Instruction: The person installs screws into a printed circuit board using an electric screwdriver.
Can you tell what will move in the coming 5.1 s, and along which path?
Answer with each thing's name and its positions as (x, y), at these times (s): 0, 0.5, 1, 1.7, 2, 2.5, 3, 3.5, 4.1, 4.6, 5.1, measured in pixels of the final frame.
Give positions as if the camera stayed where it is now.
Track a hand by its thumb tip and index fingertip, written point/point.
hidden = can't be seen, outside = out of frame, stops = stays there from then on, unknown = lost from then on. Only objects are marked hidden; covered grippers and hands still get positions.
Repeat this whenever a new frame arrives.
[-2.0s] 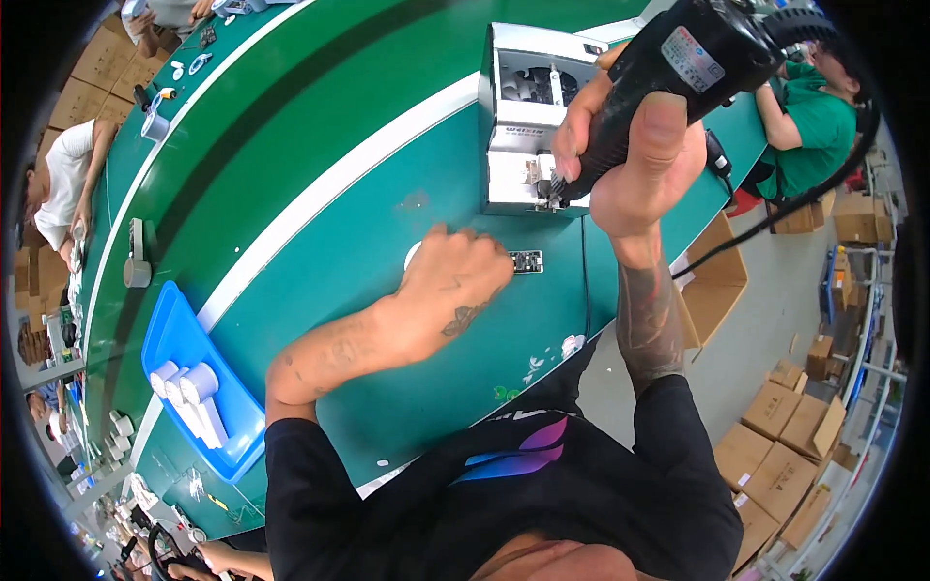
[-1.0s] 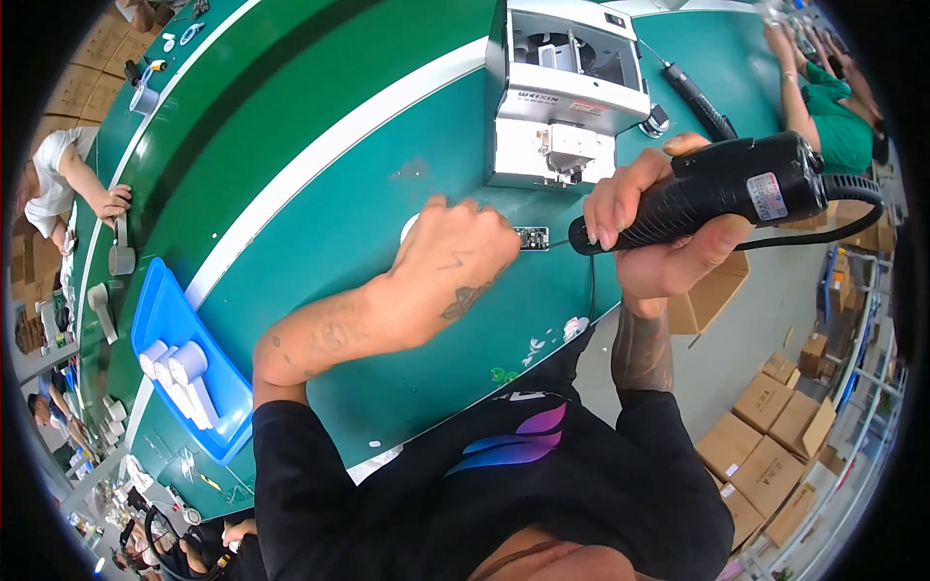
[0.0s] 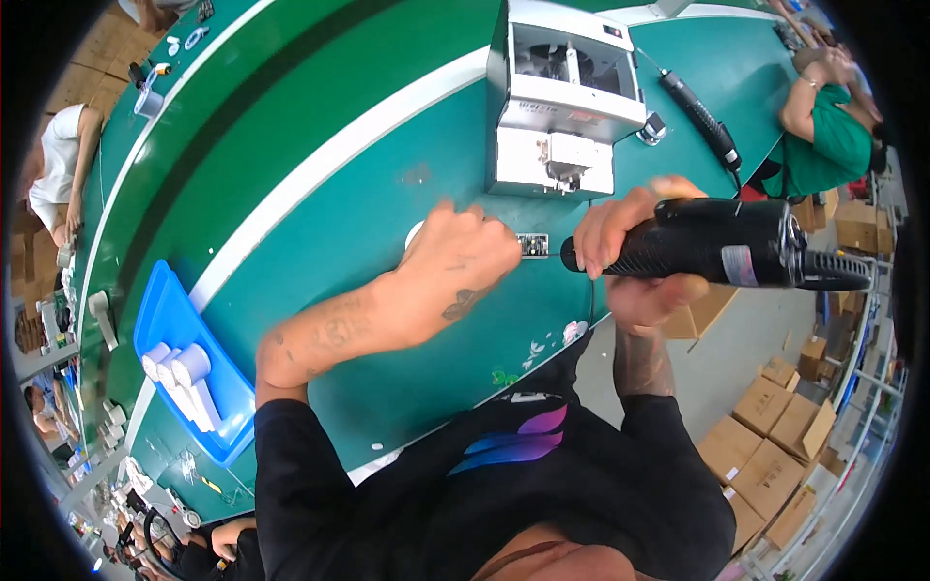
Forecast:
black electric screwdriver: (695, 243) (700, 70) (631, 115) (632, 147) (728, 67) (647, 132) (628, 196) (680, 288) (657, 243) stops
fan housing with circuit board: (511, 245) (506, 246) (498, 248) (498, 247) (506, 246) (505, 246) (500, 248) (435, 257) (124, 197) (49, 300) (49, 300)
left hand: (481, 261)/(480, 257) (471, 268)/(464, 222) (469, 276)/(464, 228) (469, 275)/(469, 243) (475, 281)/(492, 227) (470, 277)/(469, 243) (471, 287)/(469, 262) (403, 265)/(414, 222) (135, 186)/(109, 200) (278, 85)/(258, 76) unknown
right hand: (716, 302)/(649, 181) (674, 67)/(634, 42) (625, 161)/(543, 82) (653, 222)/(561, 120) (735, 82)/(663, 32) (664, 198)/(559, 96) (599, 277)/(540, 160) (701, 352)/(624, 228) (701, 229)/(655, 195) (696, 221)/(666, 187) (701, 223)/(676, 197)

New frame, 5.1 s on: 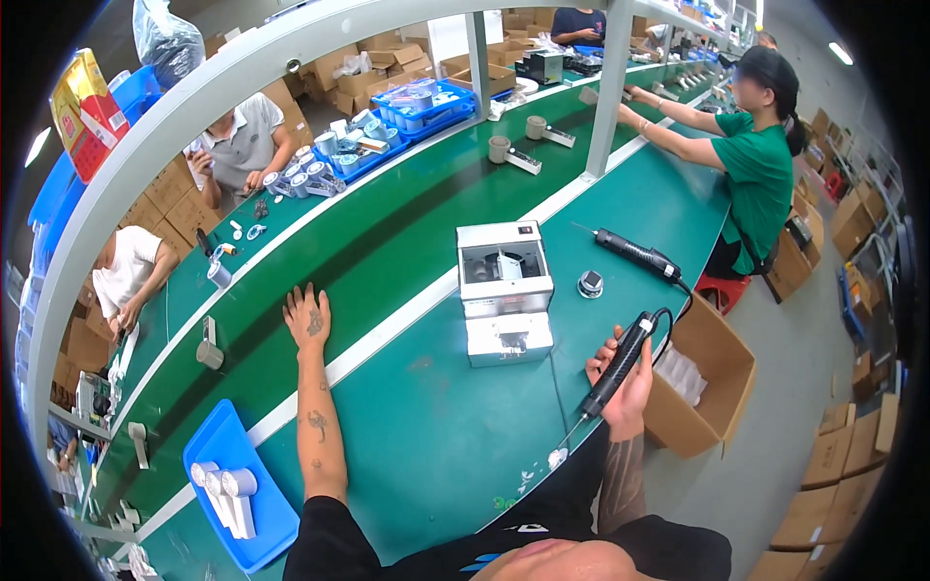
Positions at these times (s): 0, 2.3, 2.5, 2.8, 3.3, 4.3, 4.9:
black electric screwdriver: (618, 366) (620, 366) (620, 366) (619, 368) (620, 368) (600, 292) (547, 294)
fan housing with circuit board: (511, 154) (511, 154) (511, 154) (511, 154) (511, 154) (448, 394) (492, 407)
right hand: (650, 340)/(622, 330) (650, 339)/(621, 329) (650, 339)/(621, 329) (651, 340)/(622, 330) (649, 340)/(621, 338) (654, 313)/(569, 252) (551, 308)/(522, 272)

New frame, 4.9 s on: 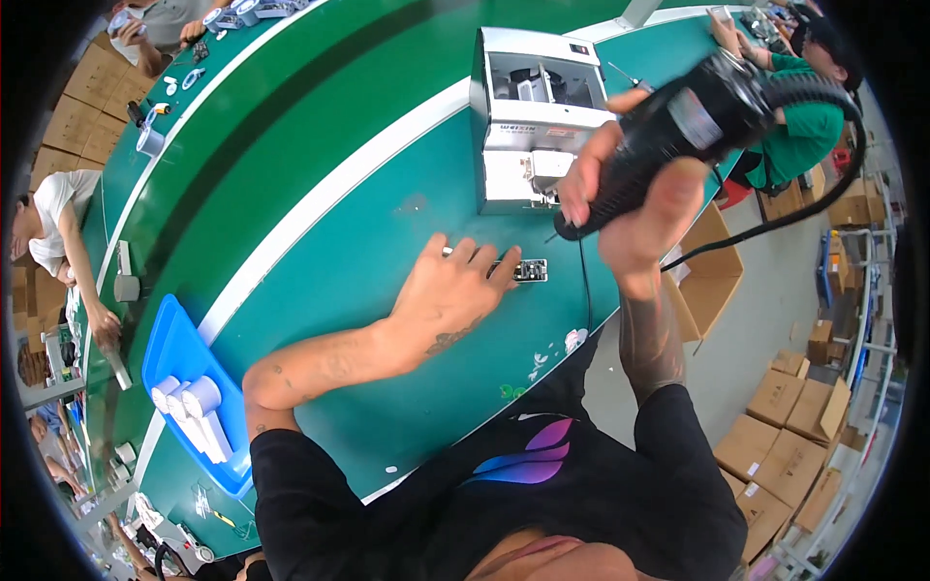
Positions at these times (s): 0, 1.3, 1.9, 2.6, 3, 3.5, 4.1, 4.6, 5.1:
black electric screwdriver: (666, 142) (672, 189) (658, 190) (655, 101) (650, 163) (666, 254) (626, 78) (595, 136) (595, 160)
left hand: (506, 286)/(508, 253) (506, 287)/(515, 252) (509, 286)/(516, 252) (502, 273)/(479, 263) (502, 274)/(481, 261) (506, 275)/(484, 261) (502, 292)/(493, 226) (475, 301)/(466, 241) (475, 299)/(471, 248)
right hand: (701, 173)/(604, 96) (729, 232)/(628, 141) (693, 242)/(596, 167) (692, 129)/(597, 74) (710, 197)/(605, 121) (695, 335)/(618, 214) (659, 85)/(584, 58) (651, 179)/(524, 104) (624, 235)/(516, 149)

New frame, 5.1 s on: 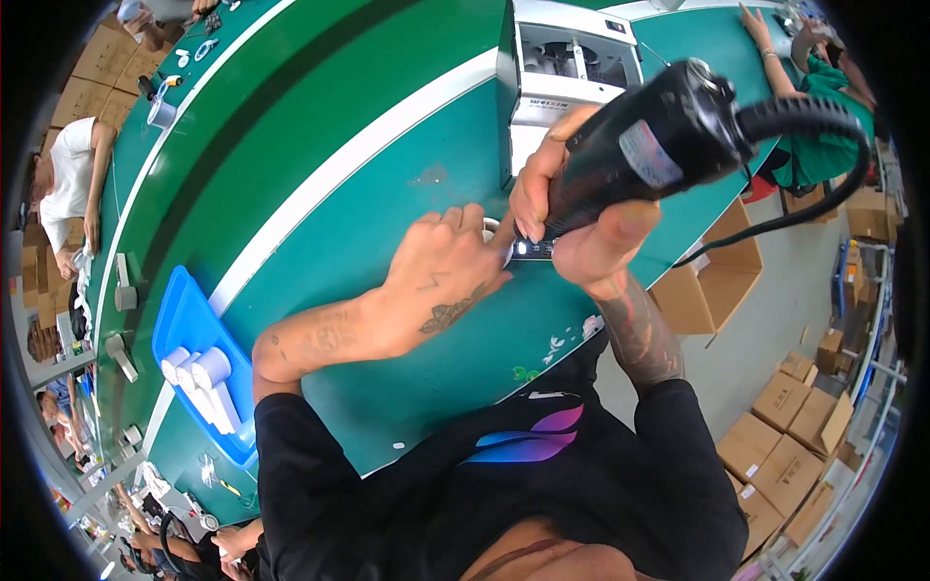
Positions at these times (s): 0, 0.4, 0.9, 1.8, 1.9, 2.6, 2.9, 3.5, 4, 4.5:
black electric screwdriver: (632, 148) (738, 95) (670, 150) (665, 230) (676, 231) (656, 217) (646, 188) (624, 222) (633, 220) (641, 221)
fan housing with circuit board: (520, 248) (529, 250) (527, 249) (524, 248) (524, 248) (525, 248) (524, 248) (505, 237) (514, 247) (515, 250)
left hand: (493, 280)/(492, 228) (501, 274)/(513, 218) (500, 274)/(507, 219) (492, 262)/(503, 216) stops
right hand: (662, 235)/(544, 129) (816, 161)/(680, 25) (754, 214)/(604, 91) (733, 323)/(623, 161) (756, 328)/(655, 156) (732, 303)/(604, 152) (725, 257)/(584, 125) (652, 331)/(532, 150) (638, 315)/(537, 148) (633, 313)/(538, 144)

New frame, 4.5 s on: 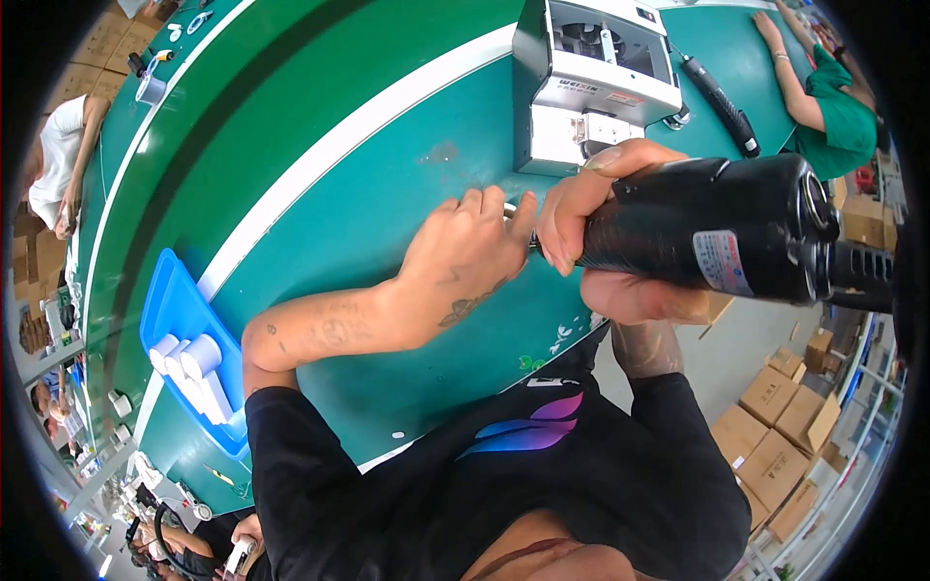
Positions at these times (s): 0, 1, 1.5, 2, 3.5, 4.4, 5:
black electric screwdriver: (695, 225) (697, 247) (696, 233) (690, 229) (784, 98) (678, 130) (678, 134)
fan housing with circuit board: (529, 235) (531, 237) (523, 229) (504, 222) (543, 231) hidden hidden
left hand: (504, 241)/(514, 201) (507, 242)/(520, 203) (511, 243)/(518, 202) (503, 266)/(493, 238) (509, 242)/(514, 213) unknown
right hand: (693, 325)/(578, 127) (743, 323)/(561, 168) (768, 355)/(605, 203) (751, 310)/(589, 197) (835, 155)/(812, 84) (722, 138)/(692, 114) (723, 141)/(691, 115)

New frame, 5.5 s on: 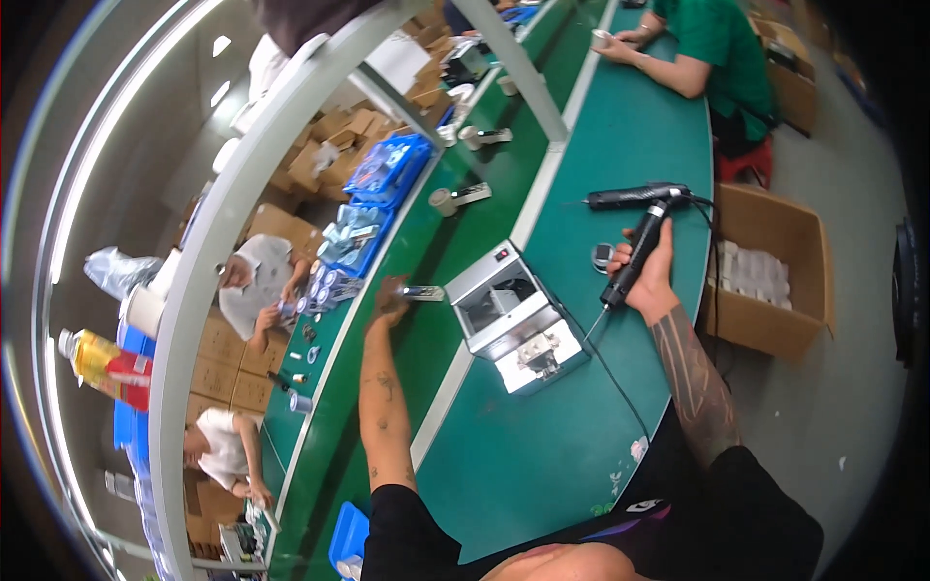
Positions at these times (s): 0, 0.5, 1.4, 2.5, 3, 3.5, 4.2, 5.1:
black electric screwdriver: (636, 254) (656, 245) (534, 319) (568, 303) (516, 319) (559, 331) (498, 240) (547, 337)
fan housing with circuit board: (408, 293) (447, 399) (545, 417) stops
left hand: (408, 301)/(404, 273) (444, 420)/(436, 388) (546, 433)/(534, 421) (548, 433)/(532, 429) (547, 431)/(532, 429) (547, 431)/(533, 430) (545, 432)/(529, 431) (533, 436)/(533, 430)
right hand: (670, 219)/(628, 233) (707, 224)/(617, 215) (553, 328)/(512, 313) (621, 323)/(534, 299) (524, 343)/(504, 310) (575, 344)/(538, 323) (568, 239)/(487, 239) (561, 356)/(531, 322)

